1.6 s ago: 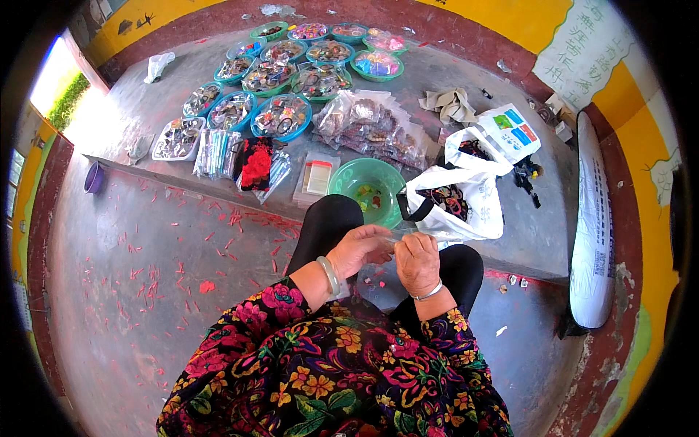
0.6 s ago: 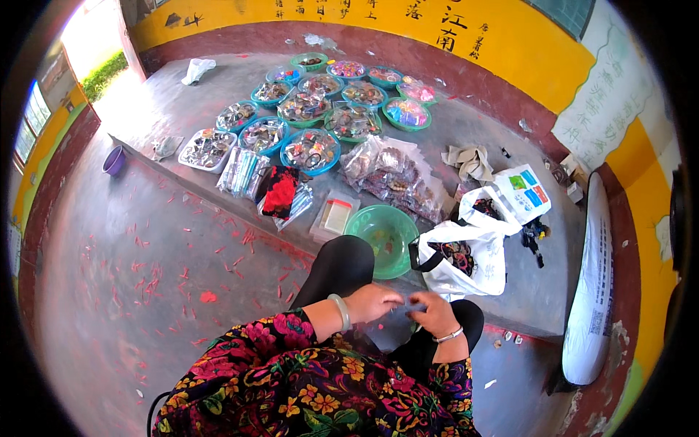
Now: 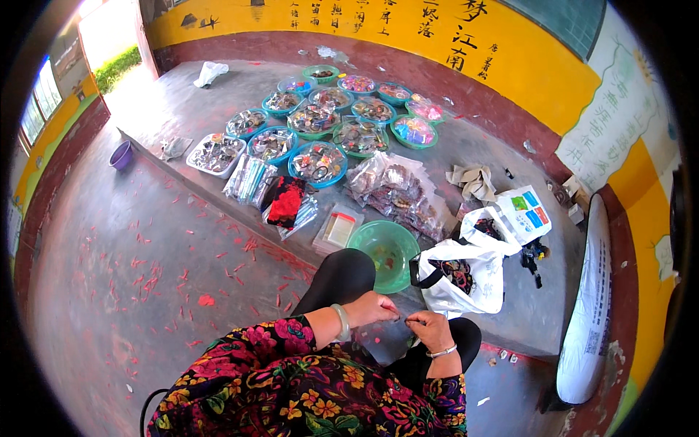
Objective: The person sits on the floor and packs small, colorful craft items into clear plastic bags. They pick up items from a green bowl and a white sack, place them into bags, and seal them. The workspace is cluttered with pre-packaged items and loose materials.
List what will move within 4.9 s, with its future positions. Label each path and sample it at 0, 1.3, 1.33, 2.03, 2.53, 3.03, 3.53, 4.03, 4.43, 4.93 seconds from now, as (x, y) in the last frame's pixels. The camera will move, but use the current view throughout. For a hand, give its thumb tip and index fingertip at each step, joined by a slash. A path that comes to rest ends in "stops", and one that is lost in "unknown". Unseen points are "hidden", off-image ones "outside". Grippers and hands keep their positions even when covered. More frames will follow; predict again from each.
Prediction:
right hand: (410, 322)/(410, 320) (403, 327)/(403, 325) (403, 327)/(404, 326) (403, 324)/(405, 324) (405, 328)/(406, 327) (406, 326)/(406, 326) (409, 321)/(407, 320) (410, 320)/(408, 319) (412, 319)/(409, 317) (403, 322)/(399, 311)

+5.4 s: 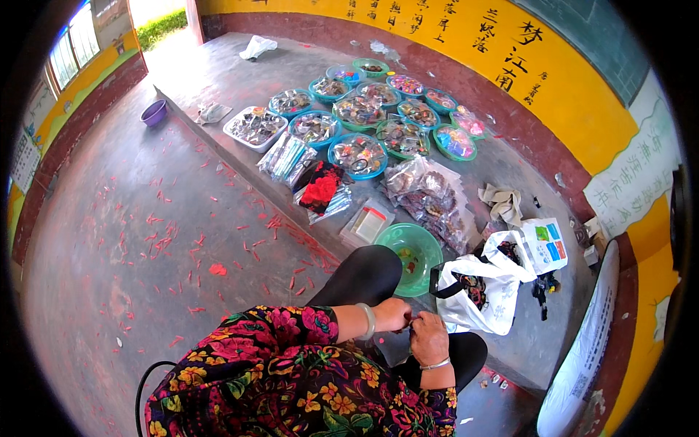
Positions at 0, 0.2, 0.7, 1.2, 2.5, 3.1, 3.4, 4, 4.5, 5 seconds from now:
small clear plastic bag: (411, 323) (412, 325) (413, 328) (421, 312) (417, 319) (417, 325) (417, 325) (418, 327) (415, 328) (410, 322)

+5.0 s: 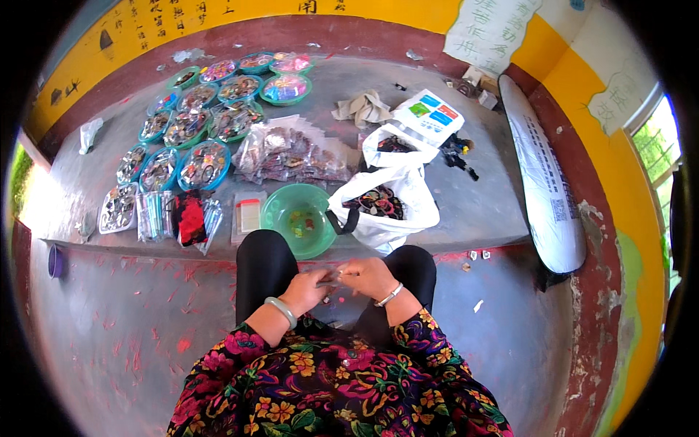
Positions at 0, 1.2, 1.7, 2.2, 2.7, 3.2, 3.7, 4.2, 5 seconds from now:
small clear plastic bag: (332, 277) (331, 276) (325, 284) (315, 281) (323, 274) (324, 274) (329, 269) stops
pink-red bracelet: hidden hidden hidden hidden hidden hidden (389, 212) (332, 263) (336, 263)
left hand: (329, 286)/(332, 273) (329, 280)/(328, 274) (328, 276)/(326, 264) (318, 269)/(322, 265) (326, 272)/(329, 266) (331, 271)/(331, 269) stops
right hand: (342, 277)/(343, 281) (342, 273)/(339, 271) (339, 280)/(334, 266) (330, 287)/(316, 270) (394, 201)/(395, 199) (391, 203)/(396, 199) (389, 206)/(383, 204) (341, 257)/(335, 254) (341, 257)/(335, 253)

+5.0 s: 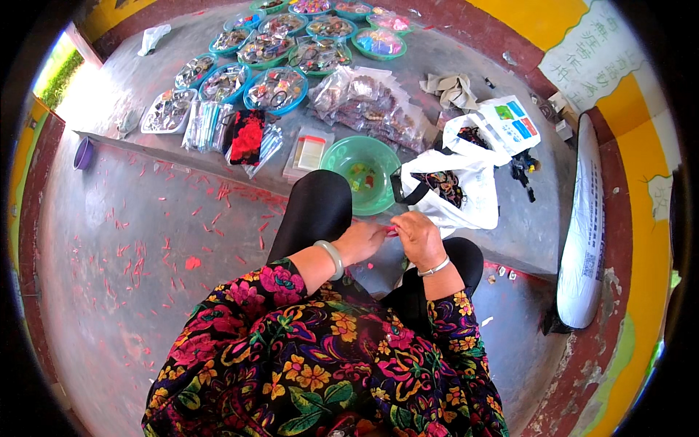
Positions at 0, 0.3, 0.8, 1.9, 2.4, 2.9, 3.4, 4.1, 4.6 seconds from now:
left hand: (383, 233)/(385, 232) (384, 229)/(388, 234) (383, 222)/(393, 228) (380, 216)/(393, 221) (381, 217)/(394, 219) (384, 219)/(396, 223) (375, 207)/(391, 213) (381, 218)/(389, 217) (376, 212)/(386, 212)
right hand: (401, 226)/(397, 220) (398, 228)/(392, 216) (403, 225)/(402, 218) (398, 231)/(394, 220) (397, 232)/(395, 223) (393, 239)/(392, 231) (395, 224)/(400, 216) stops

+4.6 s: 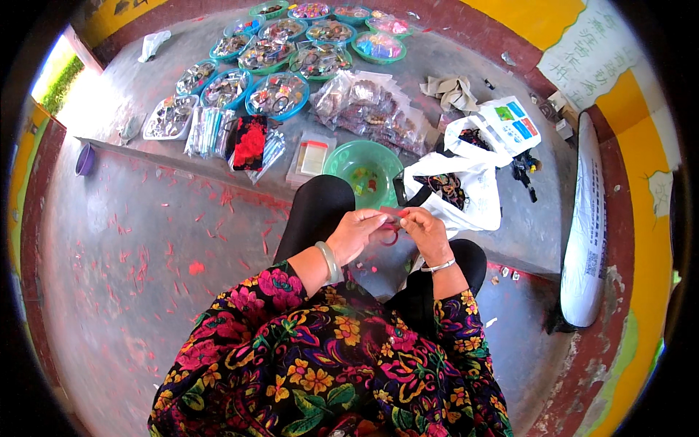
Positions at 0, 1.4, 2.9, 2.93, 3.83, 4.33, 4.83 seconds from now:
pink-red bracelet: (388, 234) hidden hidden hidden hidden (378, 223) (382, 226)
left hand: (380, 216)/(390, 216) (385, 227)/(396, 220) (386, 232)/(392, 227) (386, 232)/(391, 229) (389, 230)/(396, 225) (375, 208)/(384, 210) (376, 207)/(384, 208)
right hand: (403, 224)/(402, 225) (397, 224)/(397, 218) (395, 230)/(396, 225) (394, 231)/(395, 226) (399, 226)/(402, 226) (429, 215)/(427, 216) (412, 234)/(412, 231)

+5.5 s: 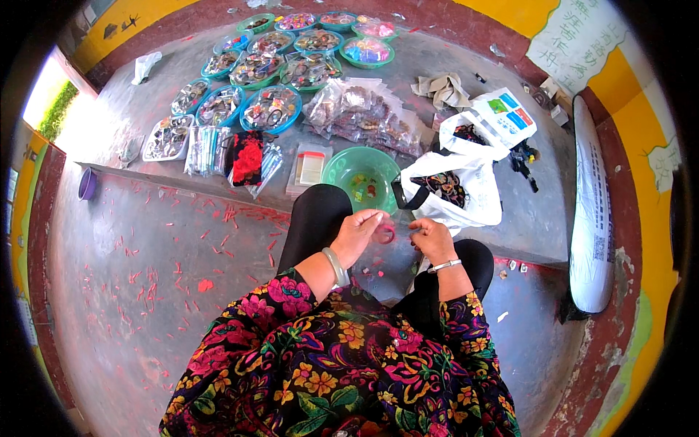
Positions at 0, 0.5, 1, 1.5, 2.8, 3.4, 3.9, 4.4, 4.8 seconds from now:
small clear plastic bag: (388, 231) (390, 232) (393, 236) (394, 237) (393, 235) (393, 237) (395, 239) (392, 233) (364, 196)
pink-red bracelet: (384, 234) (388, 235) (392, 239) (394, 243) (391, 238) (392, 240) (395, 243) (393, 236) (364, 194)
left hand: (378, 216)/(387, 216) (380, 218)/(390, 219) (388, 226)/(393, 227) (387, 225)/(394, 224) (385, 221)/(386, 228) (388, 224)/(389, 229) (390, 228)/(388, 231) (371, 208)/(373, 217) (353, 201)/(359, 211)
right hand: (415, 233)/(413, 225) (404, 227)/(403, 224) (401, 228)/(400, 225) (402, 228)/(399, 219) (408, 222)/(403, 216) (401, 227)/(399, 227) (403, 227)/(401, 228) (405, 220)/(405, 226) (401, 212)/(396, 213)

